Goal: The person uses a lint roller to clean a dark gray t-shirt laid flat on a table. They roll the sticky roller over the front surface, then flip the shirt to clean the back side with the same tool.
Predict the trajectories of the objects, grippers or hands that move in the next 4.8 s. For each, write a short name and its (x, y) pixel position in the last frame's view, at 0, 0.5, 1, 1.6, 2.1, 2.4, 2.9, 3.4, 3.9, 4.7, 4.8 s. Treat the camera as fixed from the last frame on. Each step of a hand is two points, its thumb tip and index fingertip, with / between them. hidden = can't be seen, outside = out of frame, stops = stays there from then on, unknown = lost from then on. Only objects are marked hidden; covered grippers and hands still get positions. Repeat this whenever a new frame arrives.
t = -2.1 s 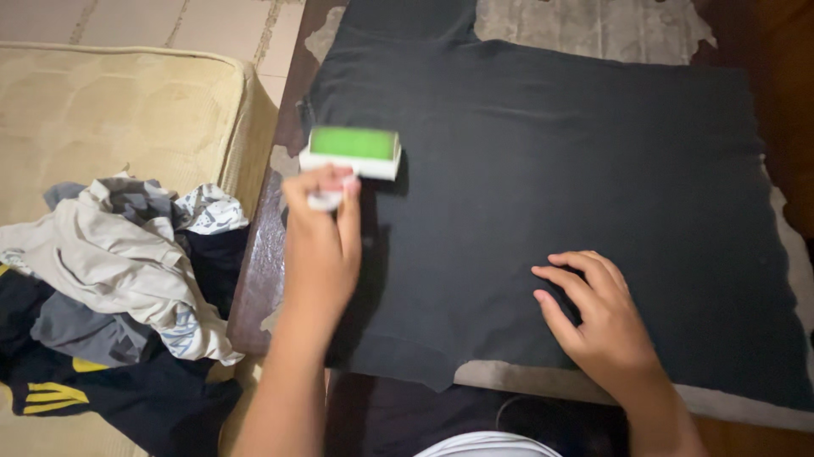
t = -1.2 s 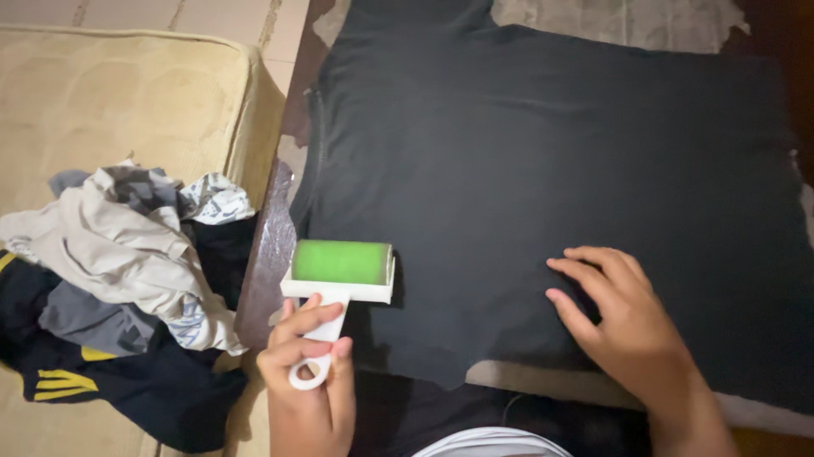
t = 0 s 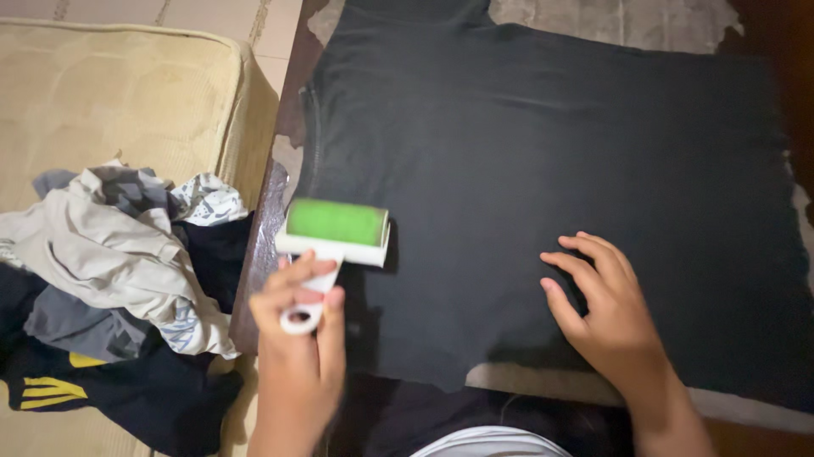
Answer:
green and white lint roller: (333, 235) (353, 137) (355, 126) (347, 199) (362, 101) (337, 188) (346, 183) (370, 130) (329, 236) (412, 106) (395, 137)
left hand: (336, 295)/(310, 294) (344, 175)/(324, 170) (347, 163)/(327, 157) (346, 257)/(323, 248) (356, 116)/(333, 113) (314, 225)/(295, 220) (313, 215)/(295, 213) (343, 147)/(324, 145) (295, 278)/(272, 280) (388, 124)/(368, 122) (372, 165)/(352, 157)

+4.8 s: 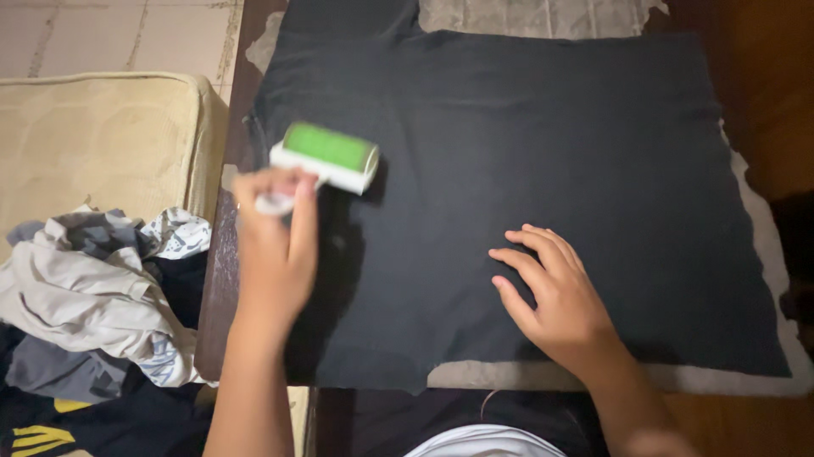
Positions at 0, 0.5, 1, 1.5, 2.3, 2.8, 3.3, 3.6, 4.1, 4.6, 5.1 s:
green and white lint roller: (324, 157) (296, 276) (357, 123) (342, 186) (341, 216) (389, 118) (349, 207) (314, 294) (368, 181) (391, 136) (352, 250)
left hand: (305, 188)/(287, 184) (265, 306)/(244, 319) (344, 123)/(321, 124) (324, 206)/(303, 206) (321, 235)/(298, 236) (373, 106)/(348, 109) (321, 236)/(301, 236) (284, 321)/(260, 327) (354, 202)/(330, 197) (383, 151)/(362, 152) (336, 297)/(314, 300)

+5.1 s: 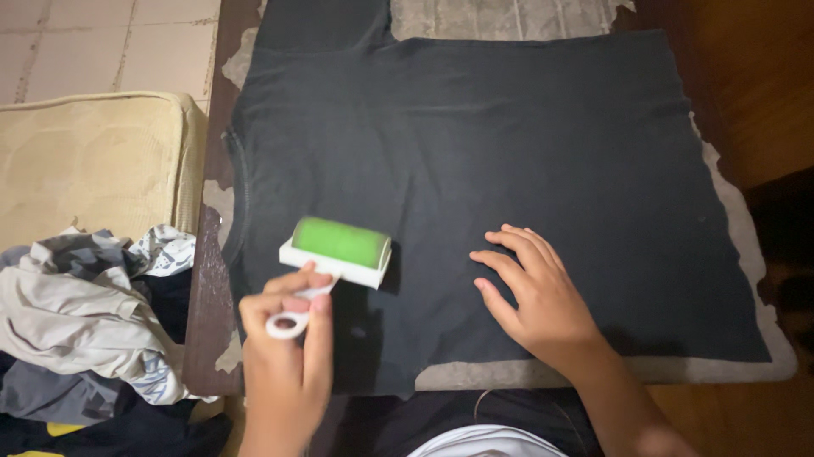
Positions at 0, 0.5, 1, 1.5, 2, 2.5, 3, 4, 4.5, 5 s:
green and white lint roller: (336, 255) (347, 229) (380, 153) (364, 216) (442, 238) (476, 242) stops
dark gray t-shirt: (457, 198) (457, 198) (457, 198) (457, 198) (457, 198) (457, 198) (457, 198) (457, 198) (453, 182) (450, 180)
left hand: (321, 301)/(299, 304) (330, 267)/(310, 268) (371, 171)/(348, 170) (365, 252)/(338, 252) (457, 314)/(434, 308) (508, 330)/(480, 312) (408, 272)/(417, 238) (390, 133)/(355, 91) (389, 119)/(354, 77) (395, 124)/(362, 80)
right hand: (478, 286)/(477, 255) (479, 286)/(477, 255) (478, 288)/(476, 257) (480, 289)/(478, 258) (473, 318)/(469, 275) (487, 305)/(485, 269) (509, 304)/(495, 284) (535, 147)/(564, 100) (530, 144)/(556, 97) (501, 160)/(526, 109)

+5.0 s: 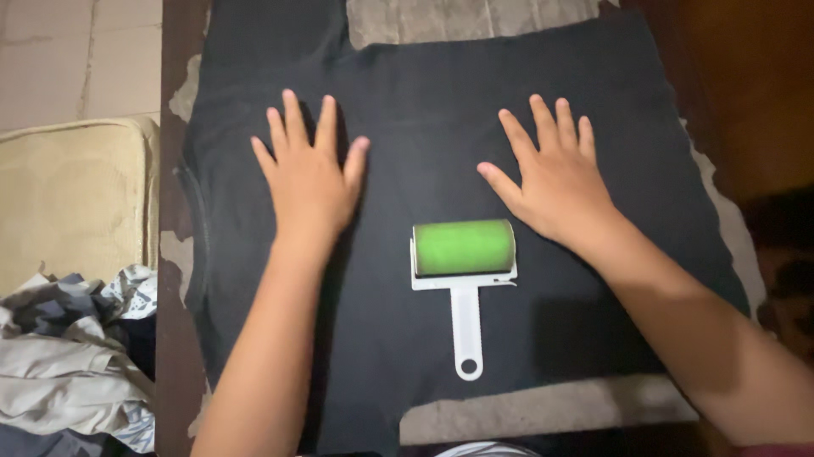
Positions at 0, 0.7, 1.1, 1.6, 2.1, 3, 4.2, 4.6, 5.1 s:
green and white lint roller: (464, 265) (464, 265) (464, 265) (464, 265) (464, 265) (513, 167) (630, 114) (530, 198) (638, 159)
dark gray t-shirt: (427, 209) (422, 192) (414, 161) (417, 134) stops
left hand: (366, 141)/(324, 94) (388, 132)/(348, 80) (381, 101)/(344, 52) (371, 81)/(339, 48) (372, 177)/(368, 141) (375, 206)/(373, 172) (373, 203)/(369, 167) stops
right hand: (485, 172)/(507, 112) (476, 153)/(500, 90) (471, 122)/(494, 63) (509, 96)/(515, 74) (505, 229)/(476, 212) (508, 228)/(480, 203) (650, 113)/(650, 90) (584, 156)/(587, 122) (713, 115)/(721, 98)

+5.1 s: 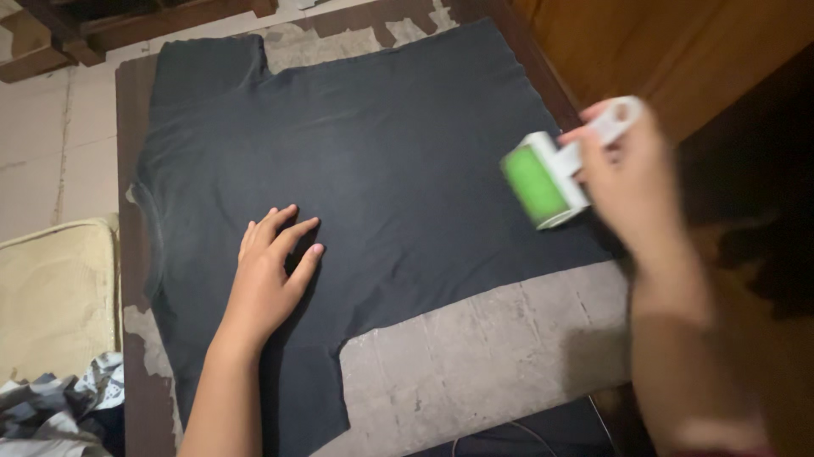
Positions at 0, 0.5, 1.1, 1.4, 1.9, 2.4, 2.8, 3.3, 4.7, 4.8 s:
green and white lint roller: (548, 178) (471, 205) (615, 193) (572, 207) (531, 222) (546, 233) (434, 274) (626, 229) (474, 249) (420, 268)
left hand: (317, 251)/(313, 222) (321, 247)/(315, 217) (316, 248)/(311, 217) (320, 248)/(314, 218) (318, 250)/(313, 219) (319, 247)/(315, 217) (320, 249)/(315, 218) (317, 250)/(314, 219) (309, 248)/(314, 223) (300, 244)/(312, 223)
right hand: (583, 131)/(587, 118) (516, 173)/(525, 157) (684, 171)/(696, 156) (637, 184)/(647, 166) (590, 198)/(599, 179) (605, 206)/(615, 190) (479, 237)/(485, 218) (697, 207)/(715, 194) (531, 222)/(540, 203) (470, 237)/(479, 217)

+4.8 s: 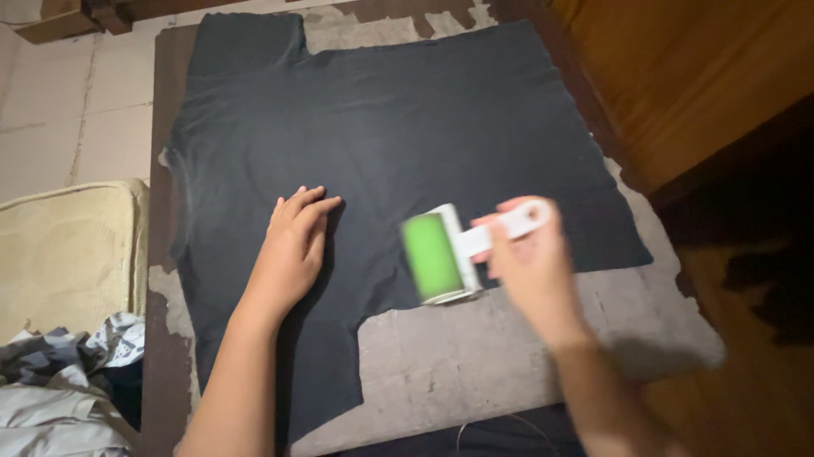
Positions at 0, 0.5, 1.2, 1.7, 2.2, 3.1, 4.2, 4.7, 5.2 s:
green and white lint roller: (446, 251) (513, 239) (465, 253) (583, 232) (530, 234) (609, 246) (577, 166) (625, 257) (583, 167)
left hand: (324, 221)/(337, 201) (337, 226)/(337, 200) (339, 230)/(338, 204) stops
right hand: (494, 226)/(504, 207) (575, 217)/(589, 196) (517, 226)/(526, 206) (653, 210)/(672, 190) (591, 216)/(610, 191) (638, 265)/(693, 254) (586, 175)/(634, 163) (635, 277)/(697, 275) (599, 171)/(642, 158)

